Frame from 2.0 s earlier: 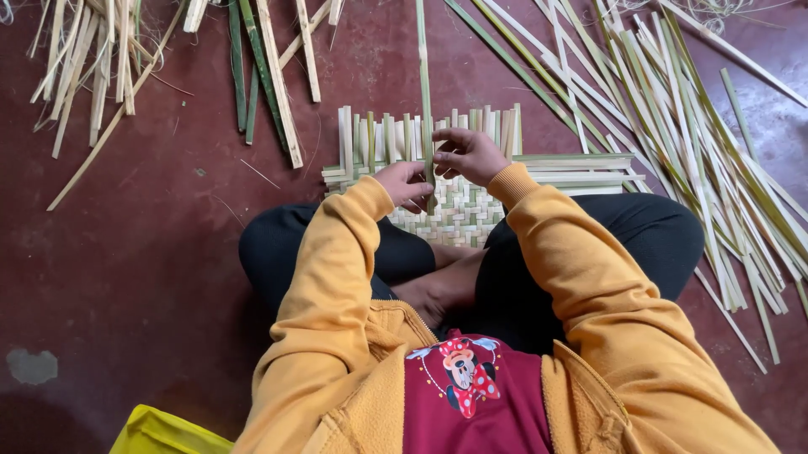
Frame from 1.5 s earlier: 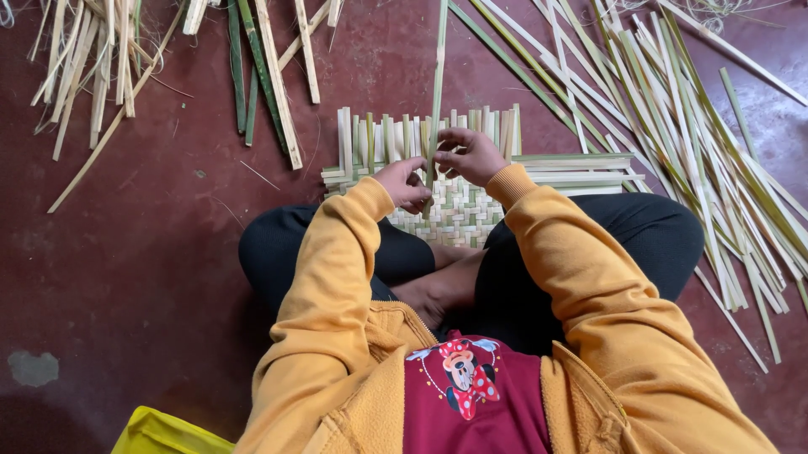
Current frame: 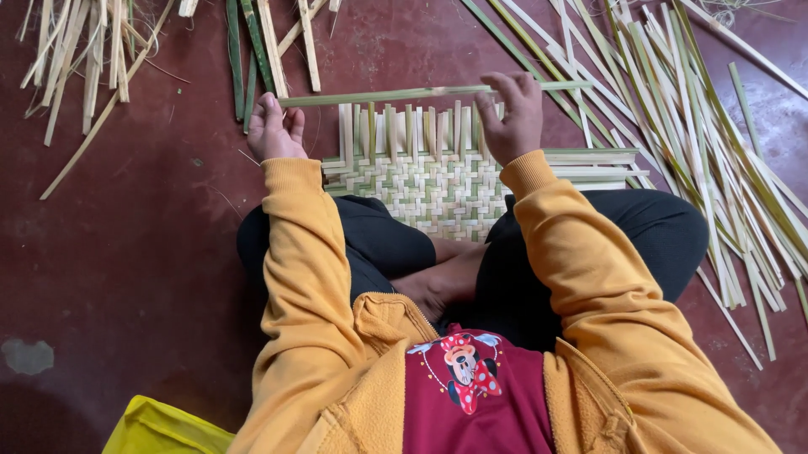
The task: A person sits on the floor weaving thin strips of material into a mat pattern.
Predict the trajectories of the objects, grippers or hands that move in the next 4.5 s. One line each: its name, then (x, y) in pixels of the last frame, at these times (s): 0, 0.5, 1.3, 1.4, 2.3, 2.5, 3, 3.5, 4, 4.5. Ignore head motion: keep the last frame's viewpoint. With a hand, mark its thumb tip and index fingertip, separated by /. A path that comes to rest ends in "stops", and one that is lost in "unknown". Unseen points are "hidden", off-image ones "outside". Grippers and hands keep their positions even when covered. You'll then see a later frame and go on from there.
thin green bamboo strip: (436, 92) (461, 89) (338, 102) (344, 107) (382, 111) (370, 114) (412, 104) (419, 116) (480, 106) (477, 112)
left hand: (269, 98)/(271, 97) (320, 117)/(301, 103) (339, 138)/(338, 131) (344, 143)/(341, 136) (377, 146)/(371, 134) (381, 145)/(381, 143) (401, 164)/(401, 161) (409, 154)/(416, 132) (404, 164)/(423, 134) (395, 173)/(414, 144)
right hand: (479, 92)/(483, 79) (477, 94)/(475, 94) (355, 125)/(349, 103) (357, 125)/(356, 116) (384, 128)/(388, 116) (383, 131)/(385, 124) (409, 121)/(409, 113) (428, 137)/(427, 127) (496, 107)/(489, 103) (488, 115)/(478, 111)

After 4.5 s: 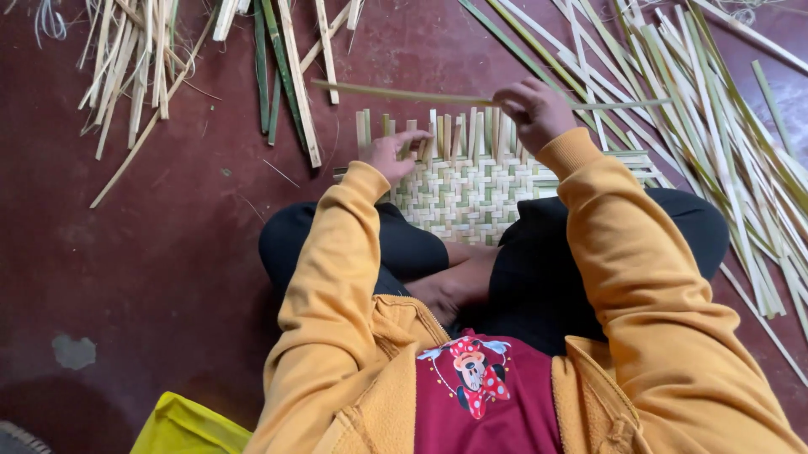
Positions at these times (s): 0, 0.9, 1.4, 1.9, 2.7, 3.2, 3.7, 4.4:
thin green bamboo strip: (490, 102) (502, 139) (493, 134) (499, 137) (492, 139) stops
left hand: (407, 165)/(427, 136) (403, 173)/(431, 127) (354, 122)/(344, 88) (334, 142)/(346, 134) (343, 143)/(339, 141) (379, 156)/(389, 140) stops
right hand: (501, 105)/(491, 101) (487, 133)/(477, 138) (479, 133)/(471, 135) (476, 132)/(455, 133) (472, 139)/(461, 135) (413, 161)/(413, 143) (405, 168)/(412, 144) (408, 167)/(416, 147)

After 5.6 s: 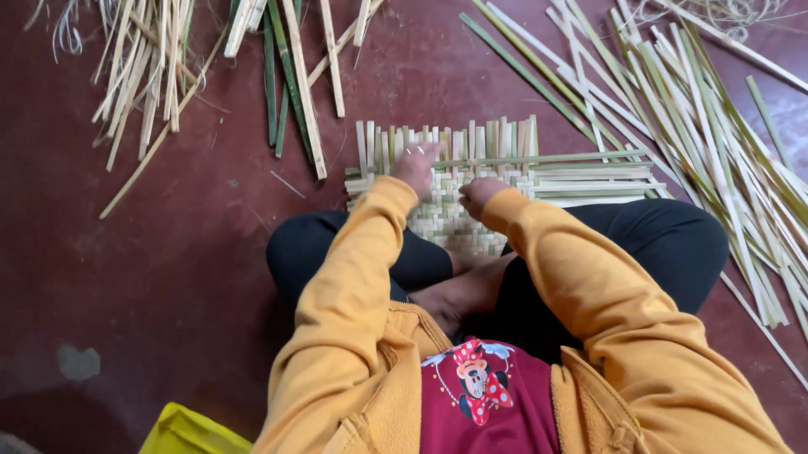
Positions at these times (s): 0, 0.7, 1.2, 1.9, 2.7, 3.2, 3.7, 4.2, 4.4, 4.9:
thin green bamboo strip: (495, 161) (477, 190) (481, 216) (494, 151) (499, 149) (495, 149) (494, 161) (499, 146) (498, 144) (494, 172)
left hand: (426, 169)/(443, 142) (423, 168)/(438, 164) (433, 174)/(442, 172) (433, 156)/(445, 151) (403, 158)/(406, 149) (398, 180)/(409, 156) (401, 198)/(411, 155) (407, 173)/(410, 150) (451, 166)/(470, 135) (459, 165)/(465, 167)
right hand: (461, 201)/(465, 199) (459, 156)/(469, 158) (443, 135)/(441, 120) (445, 168)/(440, 150) (446, 165)/(437, 156) (433, 177)/(434, 152) (444, 188)/(431, 158) (504, 186)/(499, 173) (486, 192)/(483, 185) (478, 179)/(482, 181)

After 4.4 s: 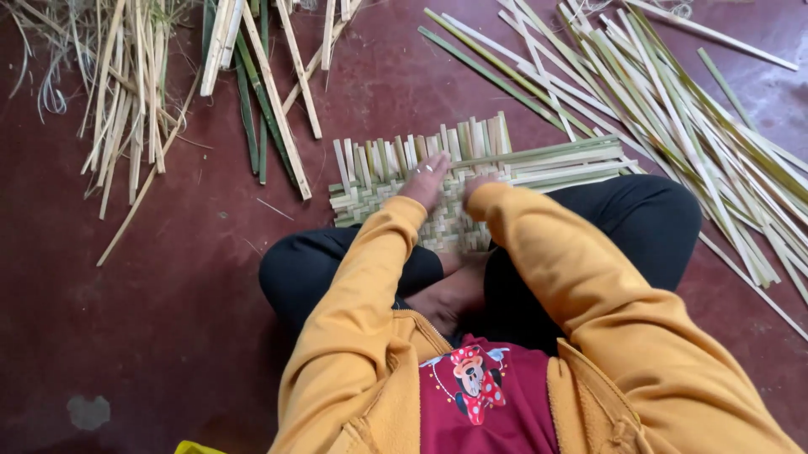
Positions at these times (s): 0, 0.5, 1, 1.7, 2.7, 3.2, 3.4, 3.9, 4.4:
thin green bamboo strip: (477, 160) (477, 186) (449, 221) (482, 163) (477, 164) (475, 171) (475, 167) stops
left hand: (435, 184)/(450, 153) (442, 182)/(448, 184) (439, 193)/(440, 195) (439, 176)/(445, 170) (410, 195)/(421, 166) (410, 198)/(416, 175) (414, 201)/(422, 167) (414, 191)/(423, 158) (423, 191)/(424, 156)
right hand: (471, 207)/(469, 199) (463, 194)/(467, 196) (437, 142)/(432, 130) (442, 184)/(440, 179) (447, 188)/(437, 167) (448, 194)/(440, 171) (443, 188)/(437, 170) (425, 193)/(410, 181) (432, 183)/(428, 175)

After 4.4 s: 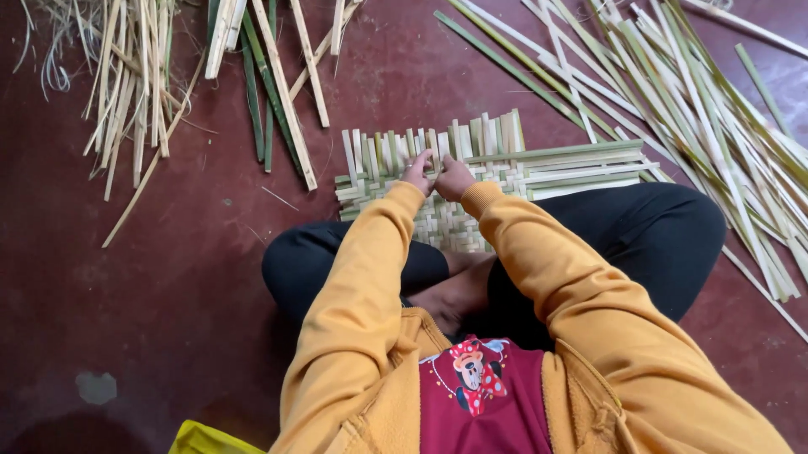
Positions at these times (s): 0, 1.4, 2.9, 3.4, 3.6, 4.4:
thin green bamboo strip: (490, 158) (494, 161) (492, 162) (491, 166) (489, 163) (485, 175)
left hand: (432, 185)/(433, 150) (424, 173)/(429, 160) (433, 201)/(443, 155) (452, 195)/(470, 165) (455, 186)/(471, 162) (471, 172)/(476, 165)
right hand: (440, 178)/(437, 170) (450, 162)/(440, 152) (481, 152)/(483, 148) (484, 163)/(480, 166) (503, 137)/(492, 135) (499, 164)/(491, 147)

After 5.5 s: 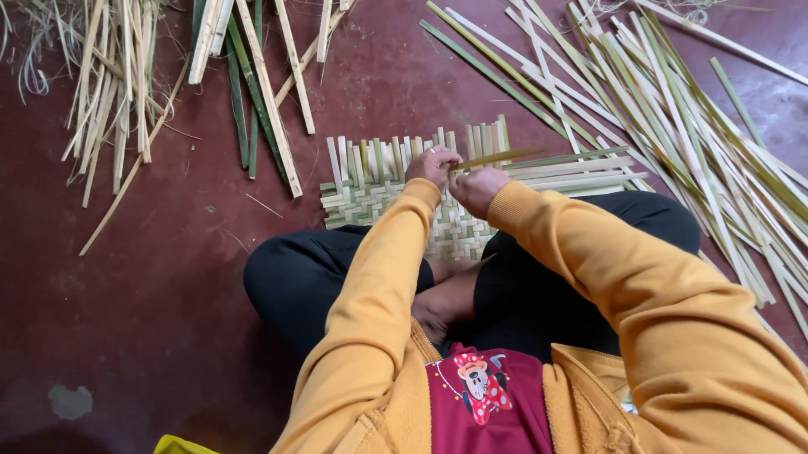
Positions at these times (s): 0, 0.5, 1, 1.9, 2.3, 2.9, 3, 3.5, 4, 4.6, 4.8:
left hand: (450, 163)/(462, 166) (438, 174)/(448, 139) (436, 178)/(435, 161) (435, 187)/(444, 158) (469, 189)/(492, 147) (478, 172)/(483, 174) (477, 175)/(481, 175) (474, 176)/(480, 176) (477, 163)/(480, 150) (460, 183)/(457, 154) (460, 182)/(461, 147)
right hand: (464, 188)/(458, 182) (479, 136)/(471, 133) (480, 175)/(453, 152) (518, 137)/(497, 132) (518, 155)/(514, 151) (541, 93)/(531, 66) (506, 123)/(493, 100) (485, 137)/(482, 129) (488, 167)/(486, 159) (502, 147)/(499, 146) (499, 147)/(495, 146)

